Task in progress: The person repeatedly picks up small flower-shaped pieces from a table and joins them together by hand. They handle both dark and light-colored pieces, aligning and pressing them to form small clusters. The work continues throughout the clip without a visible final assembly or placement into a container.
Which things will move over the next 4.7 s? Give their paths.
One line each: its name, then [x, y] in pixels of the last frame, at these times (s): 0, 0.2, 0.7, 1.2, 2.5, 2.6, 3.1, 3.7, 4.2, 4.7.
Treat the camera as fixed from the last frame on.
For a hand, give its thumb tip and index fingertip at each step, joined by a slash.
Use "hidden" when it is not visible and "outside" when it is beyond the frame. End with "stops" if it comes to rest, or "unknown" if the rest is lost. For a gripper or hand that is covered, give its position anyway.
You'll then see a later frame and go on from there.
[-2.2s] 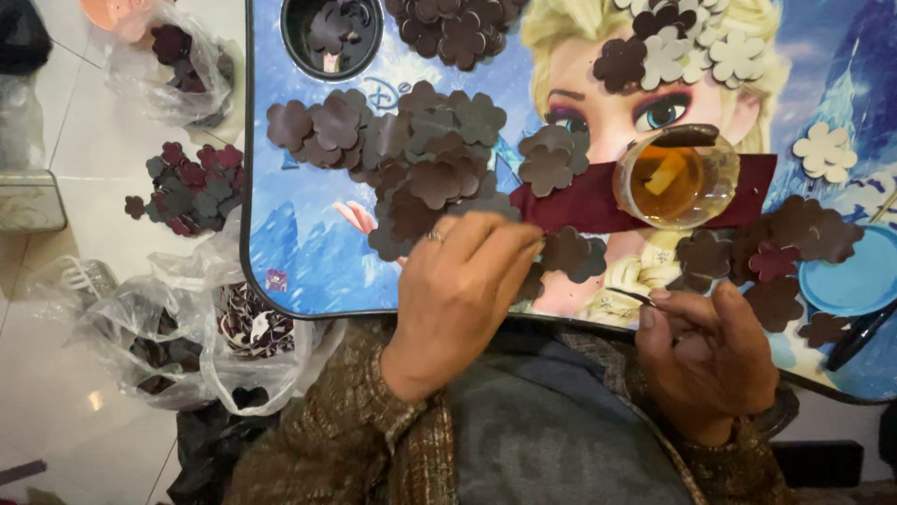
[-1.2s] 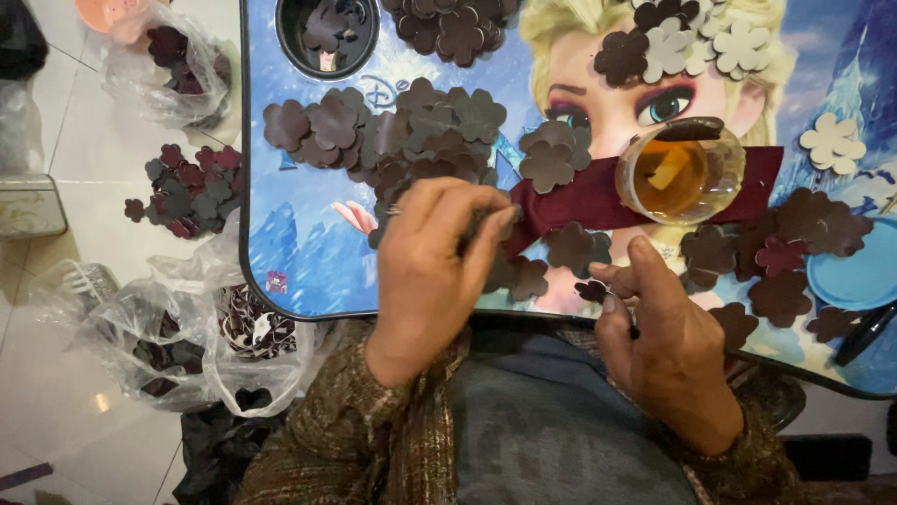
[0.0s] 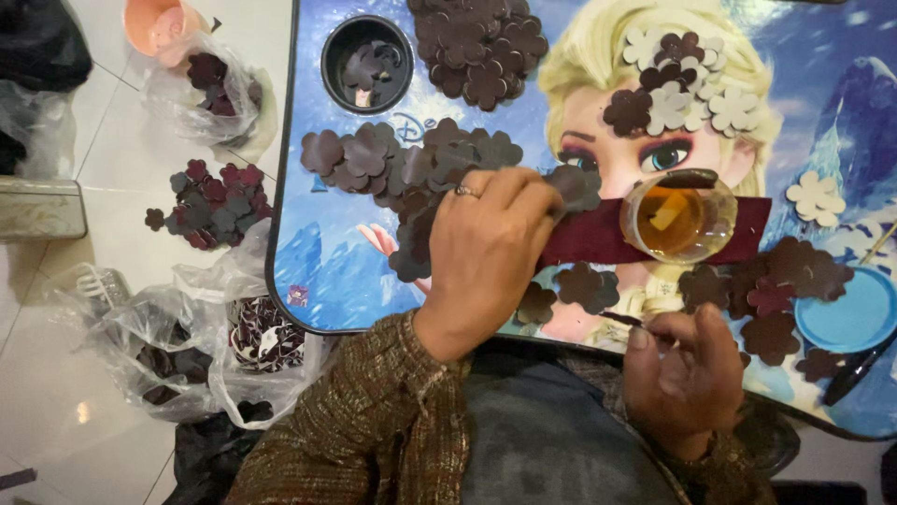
small dark flower piece: [621, 318] [619, 333] [616, 332] [620, 336] [608, 346] [607, 347] [604, 345] [603, 331] [611, 330] [610, 328]
dark brown flower piece: hidden hidden hidden [449, 189] [599, 336] [598, 337] [600, 339] [599, 327] [609, 324] [609, 322]
left hand: [559, 216]/[557, 204] [560, 260]/[553, 247] [417, 203]/[411, 179] [444, 199]/[436, 184] [579, 330]/[595, 255] [577, 331]/[594, 254] [576, 326]/[586, 249] [586, 335]/[571, 234] [593, 338]/[563, 224] [590, 334]/[560, 223]
right hand: [640, 335]/[717, 315] [643, 343]/[731, 330] [630, 343]/[713, 333] [644, 350]/[742, 334] [633, 359]/[692, 250] [632, 360]/[687, 250] [627, 355]/[687, 250] [648, 344]/[715, 255] [631, 343]/[695, 253] [623, 347]/[688, 248]

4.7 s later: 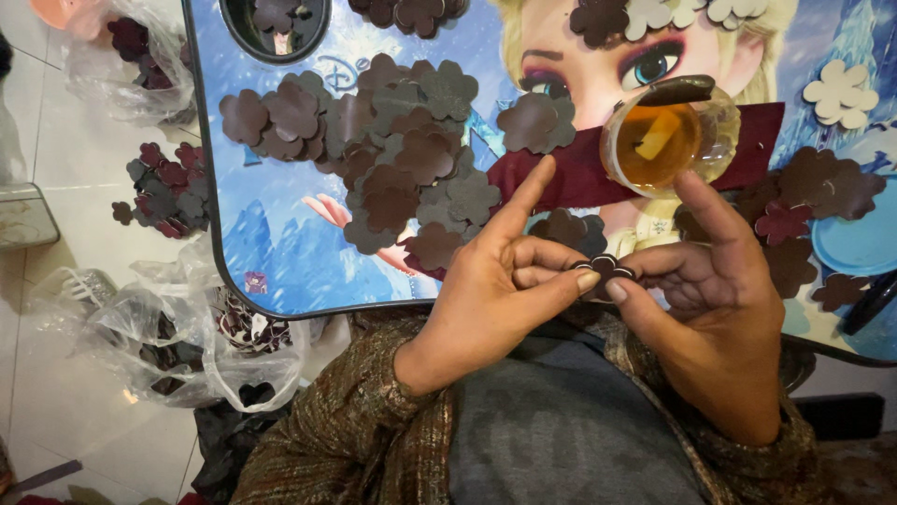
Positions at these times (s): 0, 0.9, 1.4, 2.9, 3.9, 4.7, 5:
small white-backed brown flower piece: [840, 94] [840, 94] [840, 94] [840, 94] [889, 108] [578, 243] [568, 245]
left hand: [582, 282]/[542, 162] [588, 302]/[554, 173] [581, 294]/[557, 177] [587, 293]/[577, 175] [517, 227]/[514, 157] [555, 247]/[574, 219] [546, 246]/[562, 211]
right hand: [620, 291]/[688, 172] [637, 289]/[693, 181] [631, 290]/[693, 181] [640, 295]/[739, 176] [836, 83]/outside [630, 206]/[680, 144] [620, 197]/[667, 145]

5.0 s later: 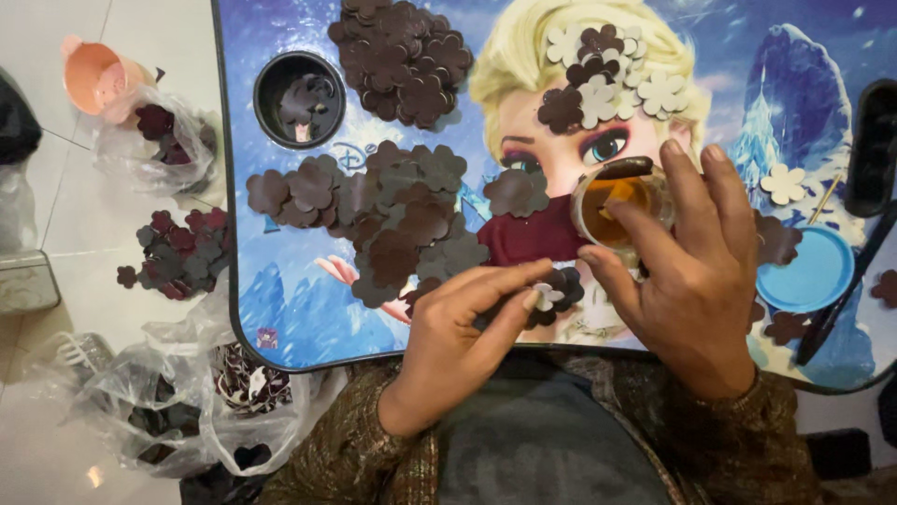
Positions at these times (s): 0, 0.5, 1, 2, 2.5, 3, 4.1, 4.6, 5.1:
small white-backed brown flower piece: [547, 296] [549, 294] [559, 304] [567, 329] [579, 326] [559, 322] [564, 313] [594, 317] [595, 330]
dark brown flower piece: hidden hidden hidden hidden hidden hidden [476, 249] [494, 258] [566, 322]
left hand: [528, 298]/[539, 267] [521, 290]/[510, 220] [536, 303]/[530, 232] [539, 317]/[537, 242] [458, 260]/[452, 227] [428, 221]/[424, 195] [470, 280]/[474, 259] [466, 266]/[473, 260] [530, 301]/[542, 305]
right hand: [589, 252]/[622, 209] [598, 317]/[629, 288] [598, 320]/[563, 308] [598, 324]/[634, 285] [605, 336]/[653, 260] [582, 334]/[613, 258] [589, 325]/[628, 247] [623, 328]/[683, 241] [624, 332]/[669, 233]

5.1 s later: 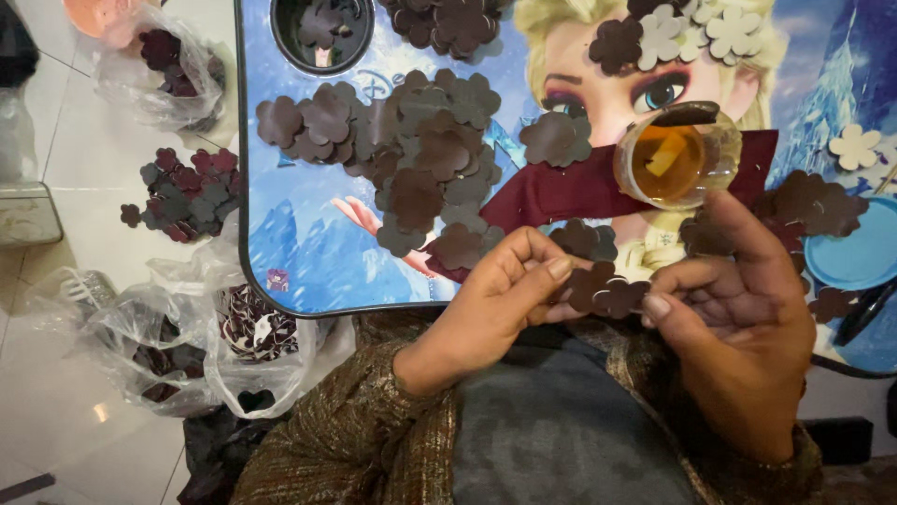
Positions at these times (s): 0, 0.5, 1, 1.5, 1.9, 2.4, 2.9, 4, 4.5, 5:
small white-backed brown flower piece: [621, 297] [601, 305] [594, 308] [592, 302] [590, 298] [590, 296] [594, 301] [602, 297] [606, 312] [606, 283]
dark brown flower piece: [590, 288] [593, 299] [589, 301] [589, 295] [587, 291] [587, 290] [594, 294] [601, 292] [605, 305] [604, 277]
left hand: [554, 264]/[565, 269] [566, 276]/[574, 282] [565, 280]/[573, 254] [578, 302]/[568, 246] [575, 299]/[561, 234] [578, 299]/[567, 231] [572, 290]/[563, 223] [578, 311]/[565, 225] [585, 313]/[583, 234] [597, 284]/[597, 212]
right hand: [654, 300]/[716, 198] [636, 309]/[681, 198] [626, 312]/[668, 202] [627, 309]/[675, 204] [616, 311]/[670, 206] [615, 310]/[668, 206] [615, 308]/[672, 203] [610, 320]/[669, 207] [619, 338]/[700, 211] [603, 308]/[691, 187]

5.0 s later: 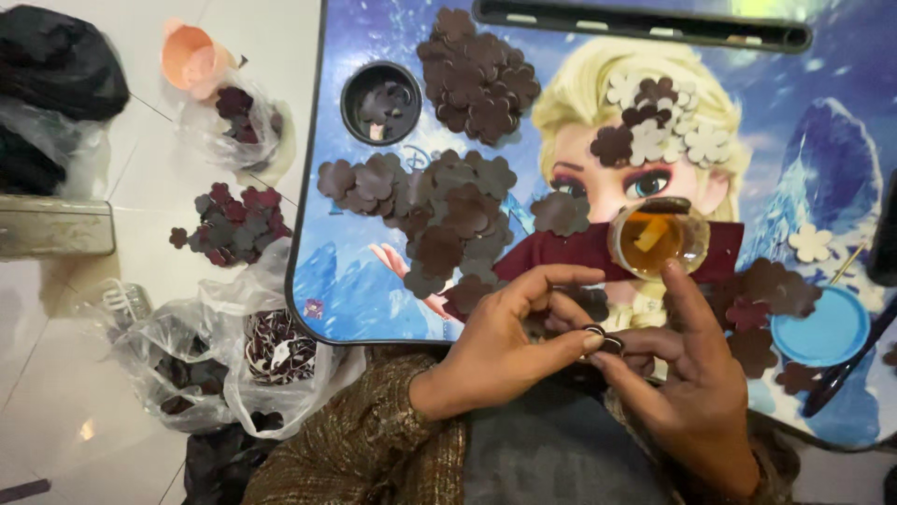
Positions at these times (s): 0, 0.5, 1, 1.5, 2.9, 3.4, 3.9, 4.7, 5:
small white-backed brown flower piece: [708, 143] [708, 143] [708, 143] [747, 154] [609, 289] [596, 282] [574, 266] [618, 289] [618, 289]
left hand: [594, 341]/[597, 277] [492, 131]/[482, 58] [539, 272]/[546, 239] [565, 297]/[572, 265] [588, 290]/[582, 210] [575, 279]/[567, 212] [556, 274]/[546, 205] [584, 294]/[583, 218] [589, 299]/[590, 221]
right hand: [601, 364]/[680, 263] [800, 274]/outside [719, 188]/[817, 88] [743, 164]/[858, 84] [646, 312]/[624, 284] [676, 303]/[692, 263] [612, 298]/[655, 256] [660, 343]/[650, 311] [645, 330]/[620, 301]

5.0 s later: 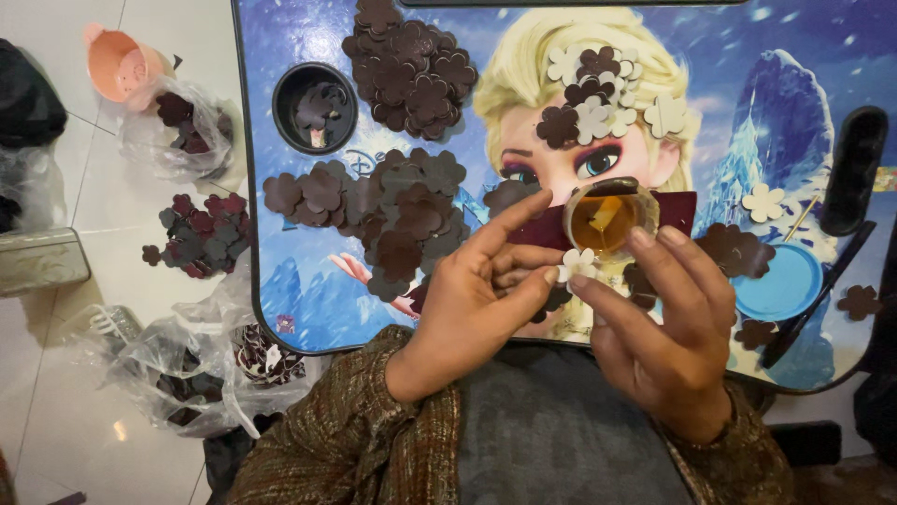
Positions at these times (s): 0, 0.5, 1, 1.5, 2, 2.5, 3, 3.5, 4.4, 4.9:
small white-backed brown flower piece: [577, 267] [577, 277] [578, 309] [588, 321] [530, 332] [495, 319] [493, 314] [525, 311] [497, 306] [489, 298]
dark gray-brown flower piece: hidden hidden hidden [450, 283] [445, 284] [451, 281] [378, 273] hidden hidden hidden
left hand: [550, 278]/[547, 197] [548, 284]/[543, 205] [532, 294]/[533, 217] [426, 307]/[419, 289] [449, 303]/[431, 269] [466, 310]/[456, 294] [368, 264]/[370, 256] [474, 304]/[467, 284] [470, 287]/[458, 274] [456, 266]/[458, 261]
right hand: [610, 300]/[581, 277] [650, 290]/[640, 263] [608, 309]/[675, 260] [612, 315]/[634, 269] [547, 321]/[538, 267] [513, 310]/[492, 251] [510, 303]/[488, 243] [548, 307]/[537, 247] [515, 300]/[500, 229] [509, 291]/[494, 208]

